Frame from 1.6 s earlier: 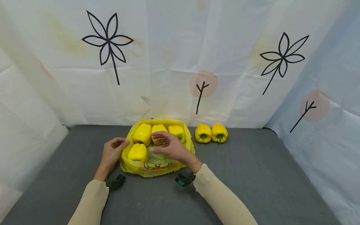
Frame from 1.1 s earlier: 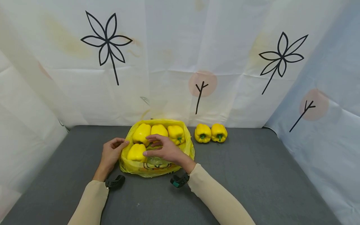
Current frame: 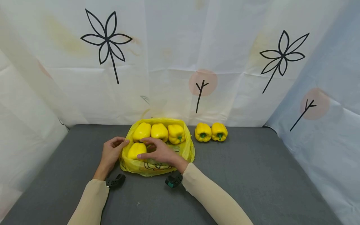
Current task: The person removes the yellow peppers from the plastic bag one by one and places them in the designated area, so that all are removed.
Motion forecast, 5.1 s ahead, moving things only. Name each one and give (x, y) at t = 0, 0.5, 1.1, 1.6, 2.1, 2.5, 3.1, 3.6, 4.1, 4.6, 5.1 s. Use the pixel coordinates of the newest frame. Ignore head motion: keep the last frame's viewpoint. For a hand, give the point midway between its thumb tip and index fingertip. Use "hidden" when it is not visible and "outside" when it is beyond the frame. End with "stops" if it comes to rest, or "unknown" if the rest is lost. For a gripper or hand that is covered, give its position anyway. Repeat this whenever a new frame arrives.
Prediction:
yellow bell pepper: (137, 151) (137, 151) (137, 151) (137, 152) (138, 152) (138, 153) (138, 151) (139, 148) (140, 146) (141, 144) (145, 145)
right hand: (138, 148) (136, 148) (136, 149) (136, 150) (136, 151) (137, 152) (137, 151) (139, 147) (140, 143) (141, 141) (146, 141)

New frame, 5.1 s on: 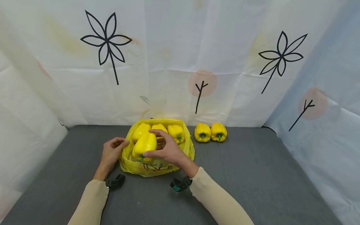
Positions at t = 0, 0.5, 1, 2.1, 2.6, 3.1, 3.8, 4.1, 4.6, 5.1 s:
yellow bell pepper: (145, 146) (151, 146) (158, 147) (171, 145) (176, 144) (181, 143) (186, 141) (186, 141) (187, 141) (190, 140)
right hand: (145, 141) (152, 143) (159, 143) (172, 143) (178, 142) (182, 140) (187, 139) (188, 138) (188, 138) (191, 137)

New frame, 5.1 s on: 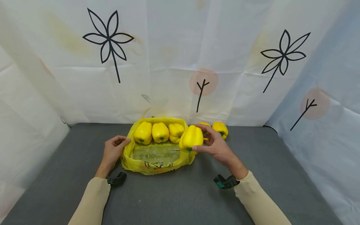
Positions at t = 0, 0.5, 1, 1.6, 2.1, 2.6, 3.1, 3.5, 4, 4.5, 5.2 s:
yellow bell pepper: (191, 138) (196, 137) (202, 136) (209, 137) (215, 135) (220, 133) (225, 133) (229, 131) (235, 129) (239, 129) (240, 129)
right hand: (193, 136) (197, 135) (204, 134) (211, 133) (217, 131) (222, 130) (227, 129) (231, 126) (238, 124) (243, 123) (243, 123)

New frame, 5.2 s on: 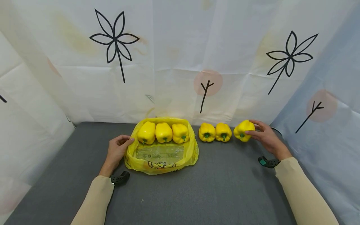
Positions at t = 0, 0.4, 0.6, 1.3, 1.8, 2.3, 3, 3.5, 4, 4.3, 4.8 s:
right hand: (247, 125) (244, 128) (243, 128) (243, 128) (241, 128) (241, 128) (241, 127) (245, 125) (250, 124) stops

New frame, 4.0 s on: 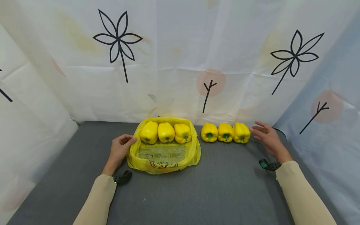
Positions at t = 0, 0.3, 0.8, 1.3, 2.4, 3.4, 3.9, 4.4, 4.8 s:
right hand: (253, 124) (255, 124) (253, 124) (249, 124) (230, 124) (208, 124) (201, 123) (193, 124) (187, 124)

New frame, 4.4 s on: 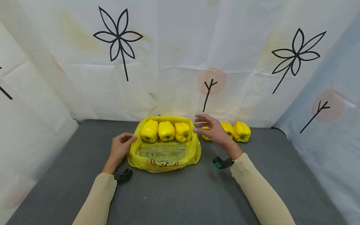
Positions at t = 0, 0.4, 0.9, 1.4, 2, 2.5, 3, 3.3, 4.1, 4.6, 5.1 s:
right hand: (194, 123) (187, 123) (184, 123) (183, 124) (182, 125) (182, 127) (180, 129) (180, 130) (179, 131) (181, 131) (182, 128)

